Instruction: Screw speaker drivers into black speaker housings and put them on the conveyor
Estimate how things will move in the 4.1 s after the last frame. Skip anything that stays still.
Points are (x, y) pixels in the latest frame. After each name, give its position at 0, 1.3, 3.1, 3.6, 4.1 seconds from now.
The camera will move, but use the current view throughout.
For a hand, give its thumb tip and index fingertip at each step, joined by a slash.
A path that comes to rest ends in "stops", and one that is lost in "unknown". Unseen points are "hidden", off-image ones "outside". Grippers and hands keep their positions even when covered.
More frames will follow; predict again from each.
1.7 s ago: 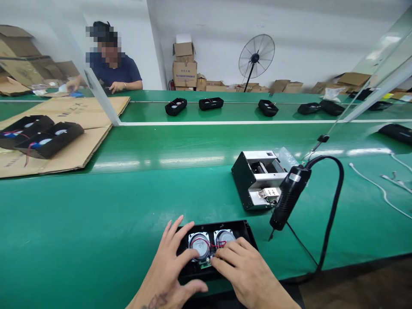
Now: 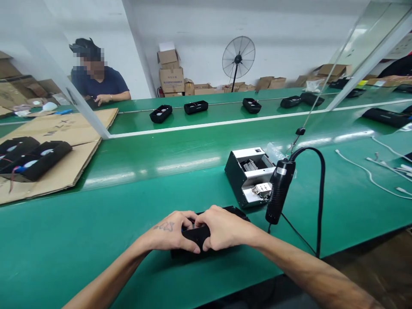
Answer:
black speaker housing: (207, 232) (212, 252) (223, 237) (227, 238) (207, 242)
black electric screwdriver: (280, 191) (278, 190) (276, 260) (269, 285) (365, 214)
left hand: (198, 255)/(184, 242) (205, 277)/(196, 271) (216, 257)/(217, 255) (221, 257)/(225, 247) (201, 263)/(191, 265)
right hand: (204, 252)/(196, 235) (279, 186)/(282, 180) (219, 271)/(225, 248) (202, 277)/(219, 270) (298, 195)/(305, 193)

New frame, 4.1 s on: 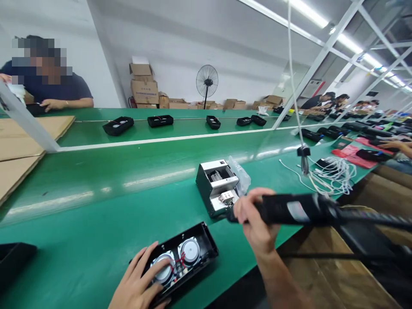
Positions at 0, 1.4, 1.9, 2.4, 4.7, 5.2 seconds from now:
black speaker housing: (177, 262) (171, 268) (169, 266) (169, 264) (157, 161) (157, 161)
black speaker housing: hidden hidden hidden hidden (137, 289) (164, 281)
black electric screwdriver: (283, 209) hidden hidden (257, 252) (239, 201) (239, 201)
left hand: (170, 289)/(159, 294) (189, 281)/(189, 277) (183, 281)/(188, 278) (149, 286)/(163, 275) unknown

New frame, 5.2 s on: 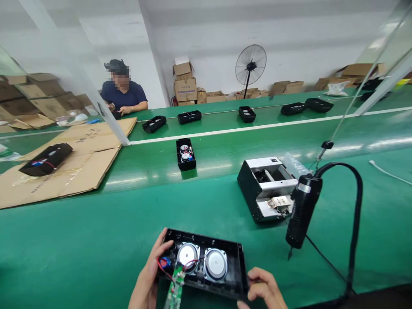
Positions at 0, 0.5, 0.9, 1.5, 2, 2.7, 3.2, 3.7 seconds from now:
black speaker housing: (203, 264) (231, 268) (230, 268) (231, 269) (230, 247) (227, 243) (225, 243) (223, 265)
left hand: (156, 259)/(170, 245) (188, 285)/(199, 275) (208, 296)/(208, 280) (219, 295)/(219, 283) (214, 279)/(206, 266) (214, 271)/(202, 258) (212, 272)/(209, 263) (219, 291)/(215, 285)

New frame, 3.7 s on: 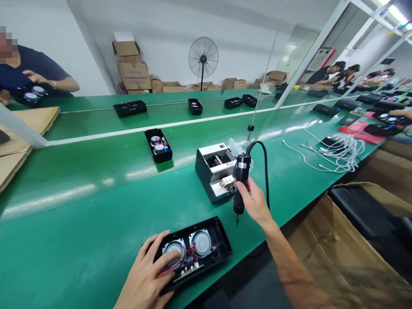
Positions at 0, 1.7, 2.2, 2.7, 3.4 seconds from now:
black speaker housing: (190, 253) (200, 233) (203, 235) (191, 240) (172, 252)
black electric screwdriver: (241, 184) hidden hidden hidden (274, 186)
left hand: (181, 280)/(177, 277) (194, 258)/(196, 255) (199, 259)/(200, 249) (191, 263)/(186, 261) (192, 273)/(186, 258)

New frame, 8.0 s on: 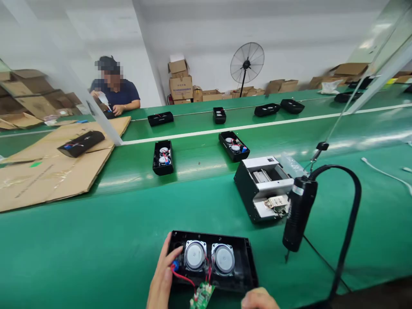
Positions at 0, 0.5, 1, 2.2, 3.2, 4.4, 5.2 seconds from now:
black speaker housing: (211, 262) (217, 263) (225, 272) (224, 268) (218, 246) (221, 247) (218, 245)
left hand: (165, 267)/(177, 248) (183, 263)/(196, 267) (209, 307)/(206, 283) (205, 288)/(212, 287) (206, 273)/(191, 260) (207, 275)/(195, 265) (207, 269)/(195, 259)

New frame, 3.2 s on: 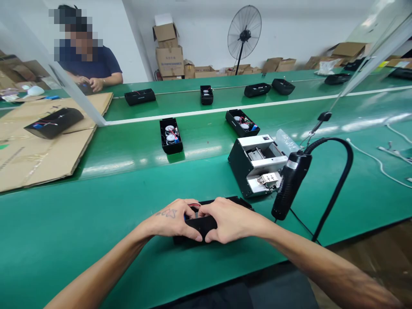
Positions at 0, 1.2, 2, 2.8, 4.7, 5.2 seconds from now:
black speaker housing: (212, 220) (215, 220) (212, 219) (215, 235) (230, 228) (232, 230)
black electric screwdriver: (290, 186) (290, 186) (290, 186) (352, 185) hidden (290, 273)
left hand: (201, 242)/(187, 233) (202, 244)/(191, 237) (203, 239)/(190, 232) (209, 254)/(200, 253) (223, 247)/(222, 248) (224, 246)/(228, 244)
right hand: (207, 241)/(203, 226) (206, 238)/(203, 227) (261, 193)/(259, 182) (308, 178)/(317, 175) unknown

